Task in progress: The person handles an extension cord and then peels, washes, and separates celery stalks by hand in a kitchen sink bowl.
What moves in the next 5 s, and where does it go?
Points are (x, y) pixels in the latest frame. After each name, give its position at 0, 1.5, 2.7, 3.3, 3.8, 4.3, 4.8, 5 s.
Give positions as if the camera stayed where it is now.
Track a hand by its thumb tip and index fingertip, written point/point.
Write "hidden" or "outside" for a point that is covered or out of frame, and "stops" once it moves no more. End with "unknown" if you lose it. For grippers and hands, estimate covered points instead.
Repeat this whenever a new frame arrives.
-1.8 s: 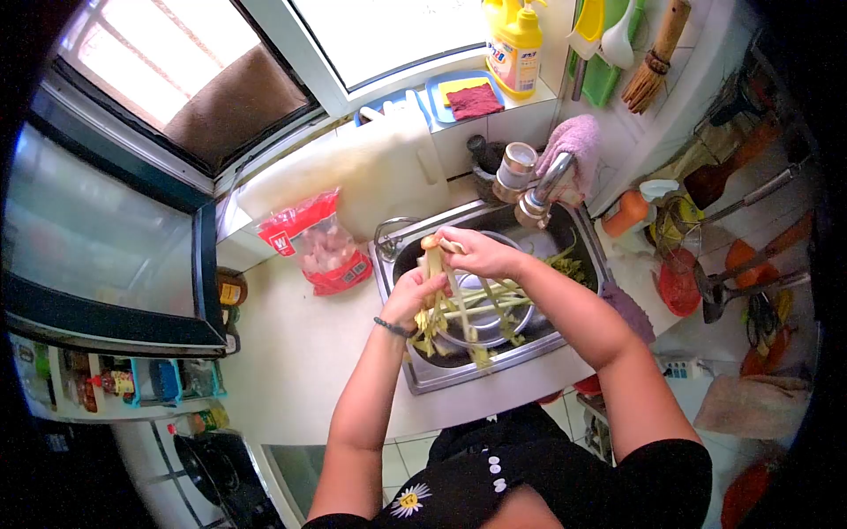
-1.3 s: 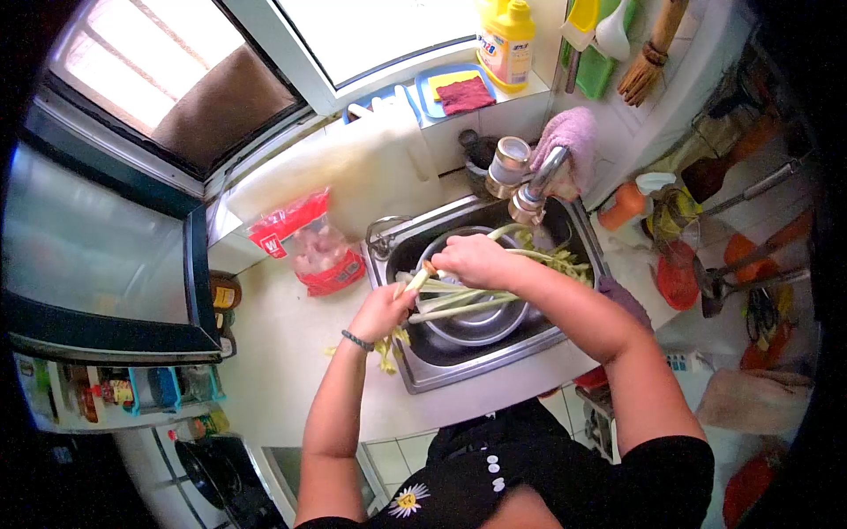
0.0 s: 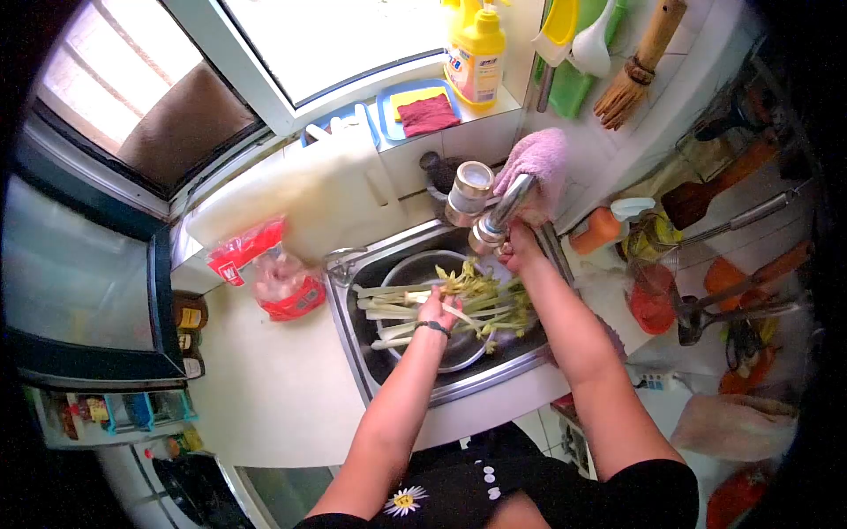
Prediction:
celery heart with yellow leaves: (453, 299) (434, 279) (398, 309) (425, 289) (437, 274) (432, 267) (411, 252) (428, 253)
left hand: (431, 285)/(442, 284) (426, 278)/(418, 266) (386, 299)/(389, 285) (410, 281)/(415, 271) (415, 266)/(420, 255) (415, 259)/(424, 251) (382, 254)/(377, 246) (406, 258)/(406, 249)
right hand: (504, 214)/(506, 226) (457, 273)/(454, 264) (437, 286)/(432, 280) (505, 216)/(500, 215) (472, 248)/(464, 249) (469, 251)/(464, 247) (468, 264)/(459, 263) (479, 270)/(473, 267)

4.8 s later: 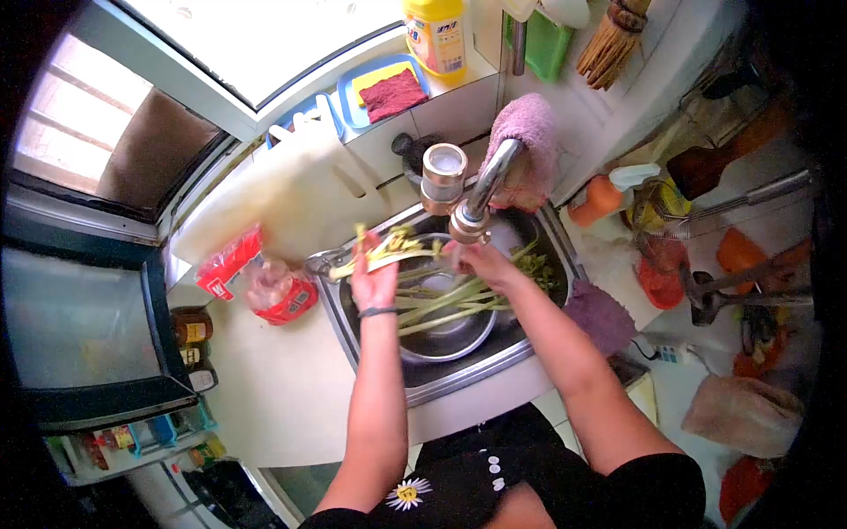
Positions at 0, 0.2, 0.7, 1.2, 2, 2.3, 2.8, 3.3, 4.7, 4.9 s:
celery heart with yellow leaves: (380, 255) (399, 255) (380, 278) (327, 374) (310, 401) stops
pair of long celery stalks: hidden hidden (455, 294) (455, 294) (444, 292) (448, 278) (439, 305) (453, 274) (443, 274) (438, 274)
left hand: (365, 250)/(358, 241) (390, 250)/(389, 240) (371, 267)/(380, 258) (307, 373)/(316, 362) (394, 333)/(390, 345) (413, 341)/(422, 343) (391, 386)/(398, 392) (434, 307)/(447, 297) (420, 321)/(411, 302) (413, 308)/(404, 298)
right hand: (458, 248)/(449, 249) (470, 254)/(464, 250) (495, 237)/(489, 199) (495, 293)/(499, 277) (474, 280)/(476, 275) (411, 332)/(402, 336) (476, 250)/(470, 258) (485, 179)/(471, 188) (433, 283)/(430, 281) (444, 264)/(440, 262)

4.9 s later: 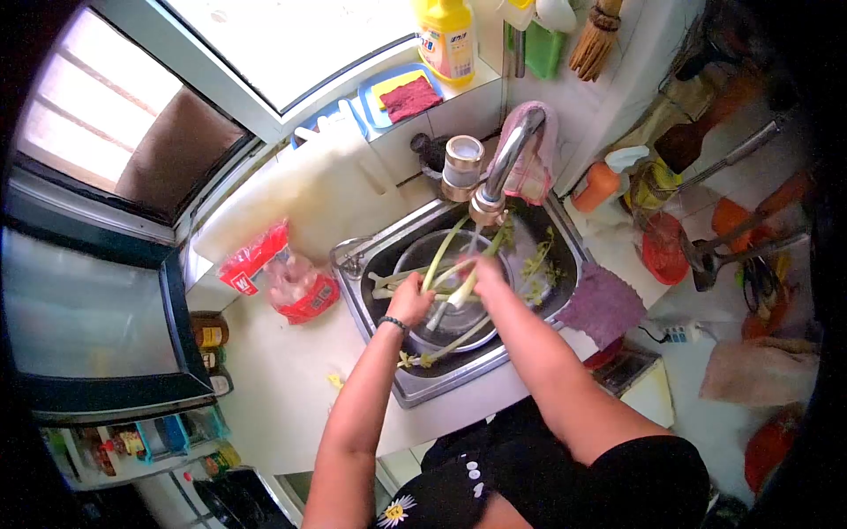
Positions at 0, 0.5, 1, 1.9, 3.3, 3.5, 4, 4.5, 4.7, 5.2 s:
pair of long celery stalks: (453, 271) (459, 272) (455, 263) (451, 282) (477, 259) (435, 293) (368, 366) (328, 374) stops
leafy celery stalk: (462, 339) (462, 339) (462, 339) (462, 339) (462, 339) (462, 339) (466, 334) (467, 308) (466, 281) (461, 244)
left hand: (435, 296)/(426, 288) (442, 305)/(434, 292) (443, 291)/(433, 274) (435, 313)/(444, 315) (465, 293)/(458, 282) (405, 355)/(397, 337) (320, 418)/(321, 405) (355, 379)/(340, 355) (424, 326)/(425, 323) (447, 270)/(458, 264)
right hand: (461, 256)/(456, 255) (445, 284)/(446, 283) (455, 255)/(451, 257) (451, 276)/(451, 279) (484, 214)/(476, 219) (520, 199)/(522, 190) (495, 314)/(492, 310) (494, 291)/(486, 287) (489, 273)/(480, 263) (497, 198)/(488, 206)

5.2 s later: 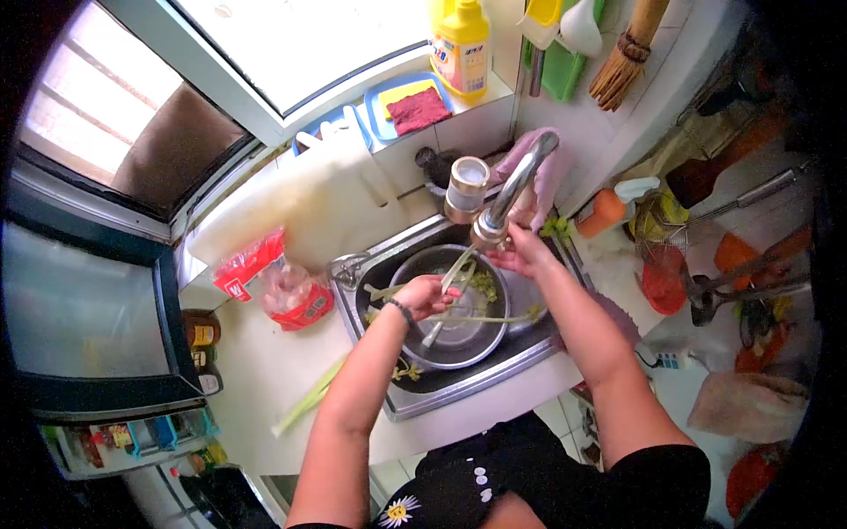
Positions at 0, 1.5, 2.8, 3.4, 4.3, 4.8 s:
leafy celery stalk: (461, 264) (456, 284) (356, 371) (334, 387) stops
thin leafy celery stalk: (479, 319) (479, 319) (479, 319) (445, 307) (453, 281) (472, 261)
left hand: (444, 289)/(455, 284) (439, 316)/(448, 324) (306, 421)/(299, 409) (385, 311)/(386, 296) (446, 279)/(460, 281) (463, 255)/(467, 251)
right hand: (501, 220)/(491, 227) (449, 272)/(446, 273) (507, 231)/(507, 208) (494, 301)/(496, 301) (499, 214)/(484, 219) (504, 226)/(489, 238)

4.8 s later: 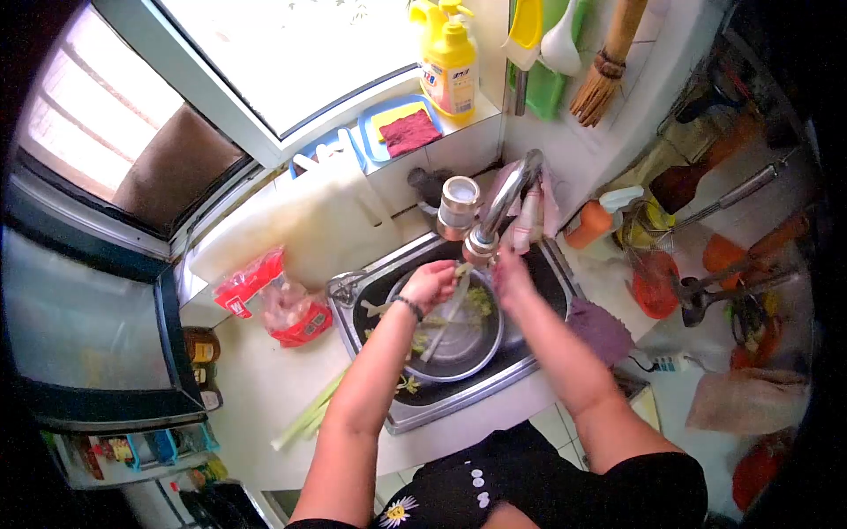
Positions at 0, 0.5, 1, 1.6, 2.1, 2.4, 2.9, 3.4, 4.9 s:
leafy celery stalk: (334, 401) (334, 401) (334, 401) (334, 401) (334, 401) (334, 401) (334, 401) (333, 399) (400, 371)
thin leafy celery stalk: (463, 275) (433, 331) (439, 285) (452, 308) (382, 389) (339, 419) (313, 434) stops
left hand: (455, 270)/(459, 266) (406, 384)/(406, 367) (431, 299)/(442, 301) (431, 349)/(428, 324) (344, 433)/(341, 425) (312, 451)/(311, 447) (314, 422)/(308, 417) (326, 404)/(324, 400) (375, 399)/(375, 400)
right hand: (495, 241)/(480, 253) (478, 240)/(469, 240) (507, 278)/(507, 277) (473, 247)/(465, 249) (481, 238)/(478, 213) (471, 281)/(464, 258) (401, 361)/(396, 356) (361, 376)/(359, 371) (433, 341)/(431, 341)

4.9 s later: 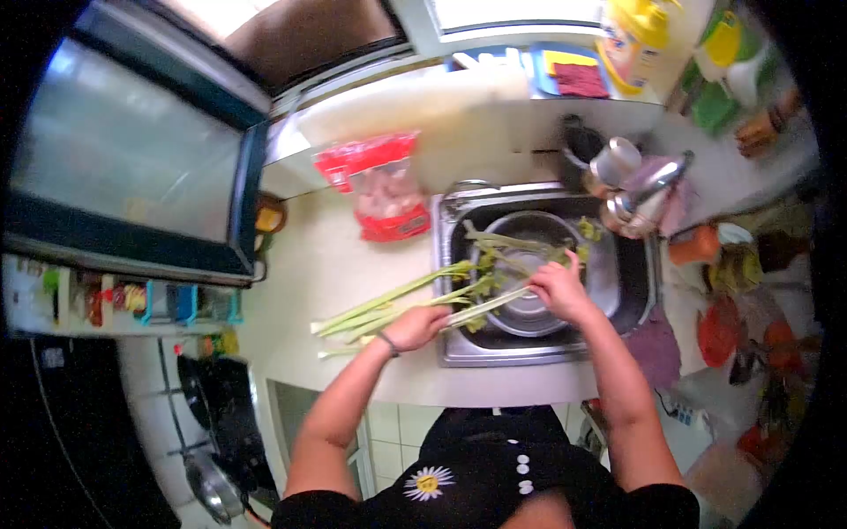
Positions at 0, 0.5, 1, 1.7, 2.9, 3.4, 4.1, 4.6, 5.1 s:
leafy celery stalk: (490, 304) (482, 268) (514, 251) (499, 311) (501, 286) (502, 289) (491, 305) (497, 295) (529, 271)
left hand: (449, 324)/(447, 325) (488, 307)/(492, 307) (531, 268)/(531, 263) (466, 354)/(464, 360) (503, 298)/(498, 295) (510, 295)/(504, 293) (498, 312)/(492, 314) (494, 309)/(498, 309) (554, 264)/(564, 260)
right hand: (532, 286)/(530, 286) (540, 288)/(542, 294) (536, 309)/(534, 314) (536, 263)/(528, 267) (527, 273)/(518, 269) (526, 281)/(530, 281) (521, 300)/(523, 296) (548, 278)/(545, 274) (616, 190)/(601, 192)

